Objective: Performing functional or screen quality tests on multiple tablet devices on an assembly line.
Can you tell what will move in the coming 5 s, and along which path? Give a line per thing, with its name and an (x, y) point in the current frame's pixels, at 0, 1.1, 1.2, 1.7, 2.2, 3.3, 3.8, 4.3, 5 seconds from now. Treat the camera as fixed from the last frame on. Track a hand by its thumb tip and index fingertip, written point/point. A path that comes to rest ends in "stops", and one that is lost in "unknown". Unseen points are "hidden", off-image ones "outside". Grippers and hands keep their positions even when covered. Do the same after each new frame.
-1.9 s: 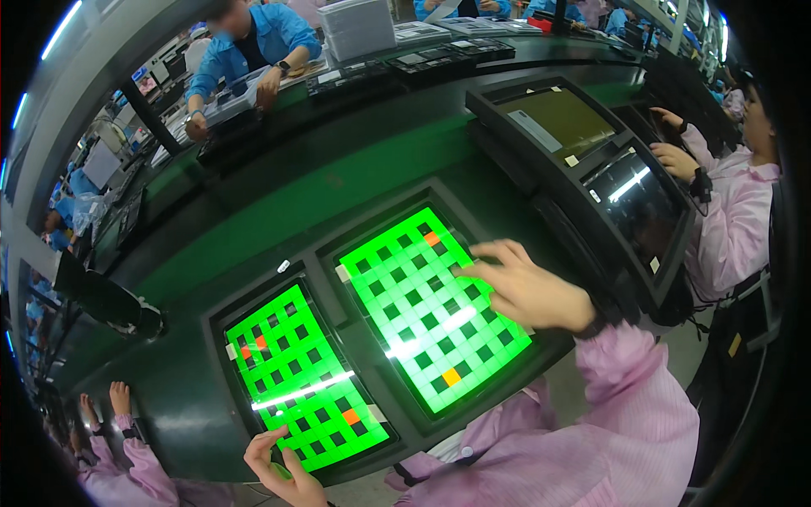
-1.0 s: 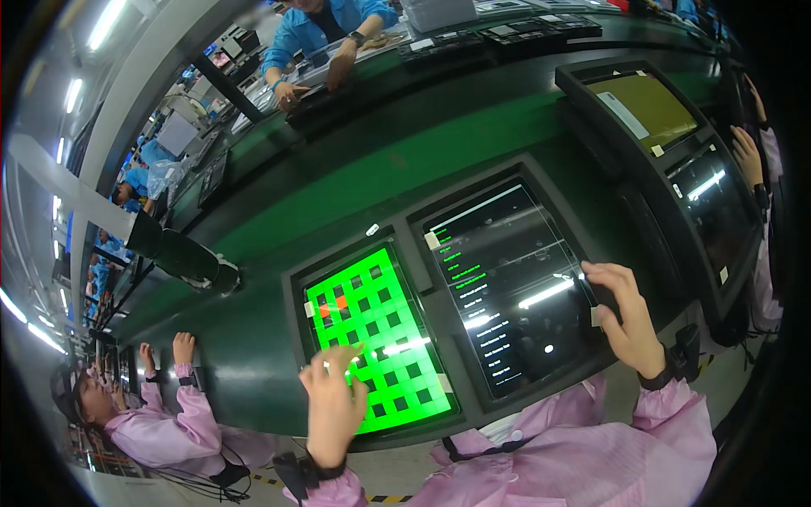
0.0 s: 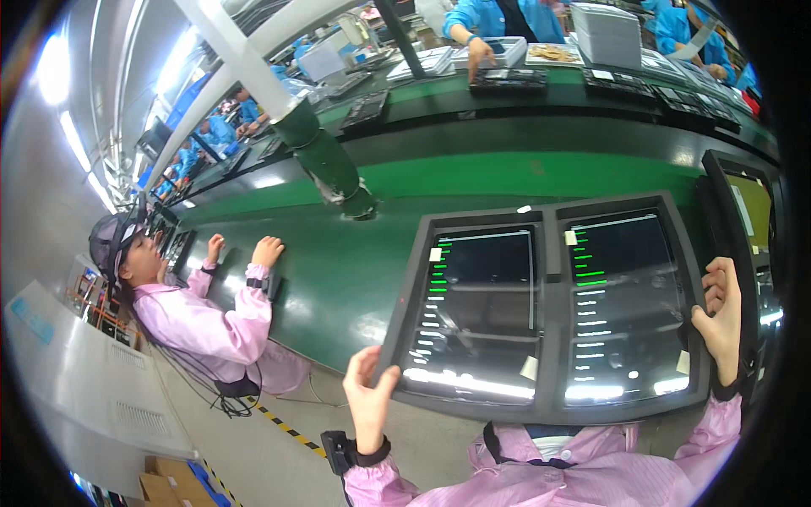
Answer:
black foam tray with two tablets: (551, 311) (327, 242) stops
left hand: (395, 370)/(378, 347) (435, 376)/(434, 365) (442, 376)/(442, 361) (490, 287)/(506, 257) (425, 369)/(407, 338) (440, 315)/(440, 286) (436, 291)/(435, 257) (440, 280)/(451, 254) (474, 362)/(483, 333)
right hand: (696, 310)/(707, 269) (626, 341)/(617, 321) (635, 358)/(631, 338) (638, 362)/(637, 345) (617, 384)/(610, 362) (642, 298)/(635, 278) (638, 278)/(629, 254) (596, 266)/(588, 246) (636, 333)/(625, 303)

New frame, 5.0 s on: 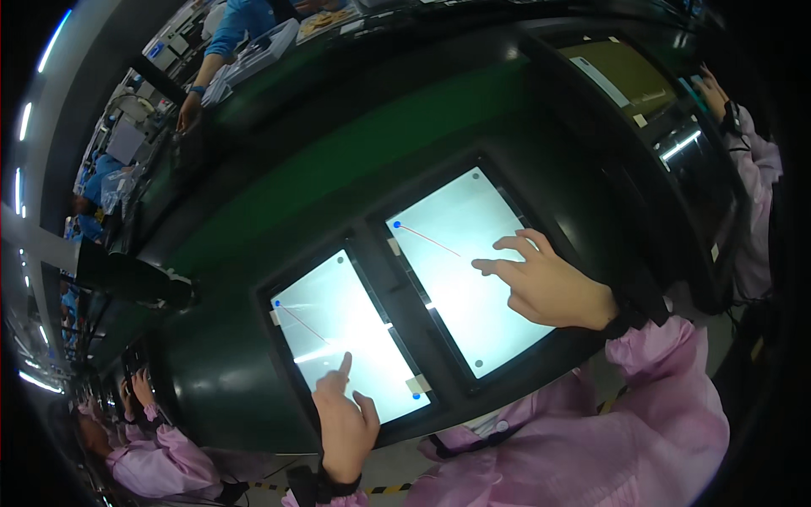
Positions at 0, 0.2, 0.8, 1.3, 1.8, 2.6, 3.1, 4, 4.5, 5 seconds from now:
left hand: (352, 399)/(340, 371) (386, 423)/(378, 399) (416, 436)/(410, 405) (402, 430)/(392, 405) (350, 420)/(322, 418) (345, 418)/(320, 412) (310, 310)/(301, 281) (327, 394)/(333, 361) (339, 444)/(333, 417) (324, 392)/(309, 364)
right hand: (514, 291)/(481, 268) (552, 313)/(522, 284) (576, 333)/(548, 301) (595, 310)/(568, 280) (432, 240)/(406, 225) (593, 333)/(565, 303) (517, 204)/(490, 175) (515, 329)/(486, 300) (518, 380)/(481, 357) (535, 347)/(513, 319)

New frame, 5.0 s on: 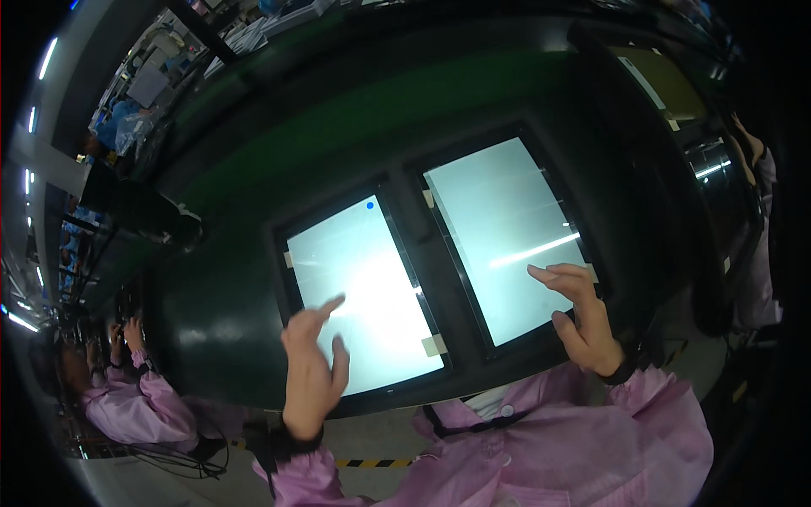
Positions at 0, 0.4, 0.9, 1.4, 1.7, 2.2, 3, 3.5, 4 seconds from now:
left hand: (331, 342)/(321, 309) (351, 242)/(352, 208) (332, 387)/(327, 360) (334, 412)/(326, 384) (299, 345)/(280, 318) (303, 323)/(287, 293) (295, 269)/(289, 242) (311, 339)/(300, 307) (359, 431)/(328, 404)
right hand: (557, 322)/(543, 287) (558, 317)/(550, 284) (564, 312)/(554, 281) (567, 306)/(554, 269) (539, 237)/(522, 206) (535, 225)/(518, 198) (525, 169)/(514, 145) (565, 223)/(554, 193) (597, 331)/(593, 290)

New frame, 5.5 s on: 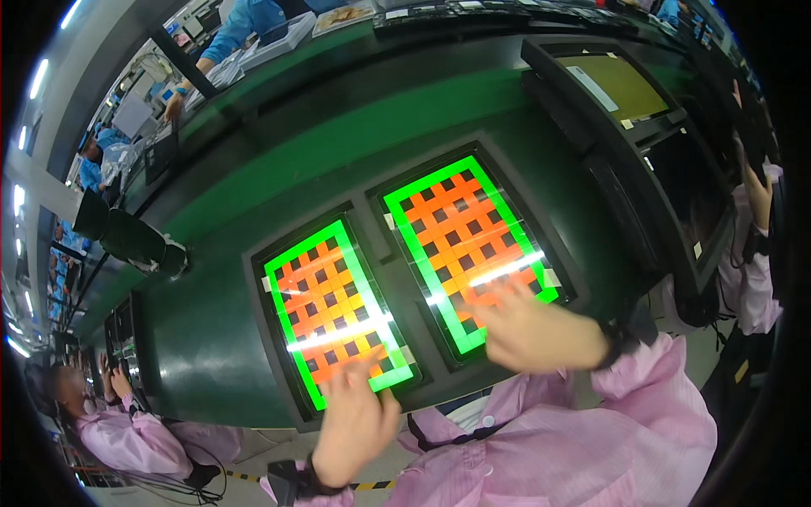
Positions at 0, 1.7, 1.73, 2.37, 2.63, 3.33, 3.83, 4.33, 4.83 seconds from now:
left hand: (382, 397)/(375, 353) (362, 386)/(350, 348) (346, 391)/(330, 355) (307, 404)/(289, 381) (279, 314)/(263, 278) (320, 393)/(314, 356) (298, 311)/(294, 274) (326, 337)/(320, 294) (361, 428)/(365, 389)
right hand: (487, 343)/(466, 312) (490, 321)/(472, 292) (502, 313)/(484, 282) (554, 306)/(533, 277) (555, 300)/(542, 263) (438, 223)/(426, 200) (515, 348)/(496, 319) (503, 269)/(482, 237) (489, 201)/(470, 171)

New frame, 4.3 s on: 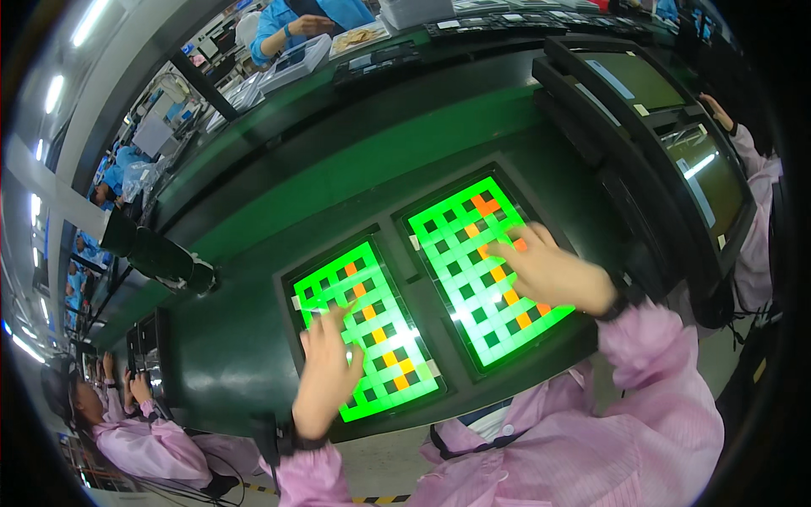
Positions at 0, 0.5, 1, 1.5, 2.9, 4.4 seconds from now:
black foam tray with two tablets: (423, 302) (423, 302) (423, 302) (423, 302) (407, 310) (163, 359)
black foam tray with two yellow-screen tablets: (664, 122) (664, 122) (664, 122) (664, 122) (664, 122) (684, 136)
left hand: (354, 351)/(349, 311) (386, 437)/(391, 399) (411, 404)/(405, 386) (513, 359)/(514, 320) (403, 411)/(393, 395) (568, 375)/(583, 345)
right hand: (520, 284)/(500, 254) (507, 219)/(488, 192) (557, 288)/(536, 257) (574, 319)/(554, 293) (548, 257)/(550, 231) (727, 263)/(734, 234)

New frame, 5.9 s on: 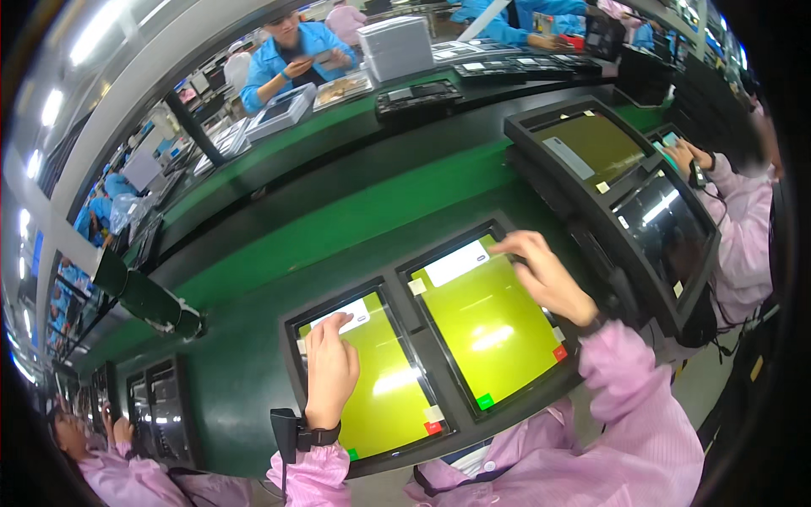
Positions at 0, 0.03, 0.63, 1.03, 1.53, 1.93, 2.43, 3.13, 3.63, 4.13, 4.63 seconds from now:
black foam tray with two yellow-screen tablets: (427, 345) (427, 345) (423, 350) (423, 350) (430, 352) (423, 353) (424, 352) (430, 347) (458, 335) stops
left hand: (343, 348)/(341, 317) (344, 348)/(344, 318) (332, 410)/(310, 378) (333, 460)/(297, 440) (328, 457)/(295, 441) (335, 466)/(294, 441) (327, 441)/(282, 417) (307, 393)/(283, 364) (301, 389)/(276, 363) (302, 389)/(278, 365) (306, 384)/(280, 365)
right hand: (522, 267)/(506, 251) (517, 267)/(500, 251) (524, 331)/(504, 306) (527, 366)/(504, 336) (517, 287)/(501, 262) (524, 407)/(493, 392) (523, 320)/(500, 288) (524, 320)/(509, 289) (657, 218)/(642, 186) (583, 162)/(563, 144) (651, 142)/(642, 133)

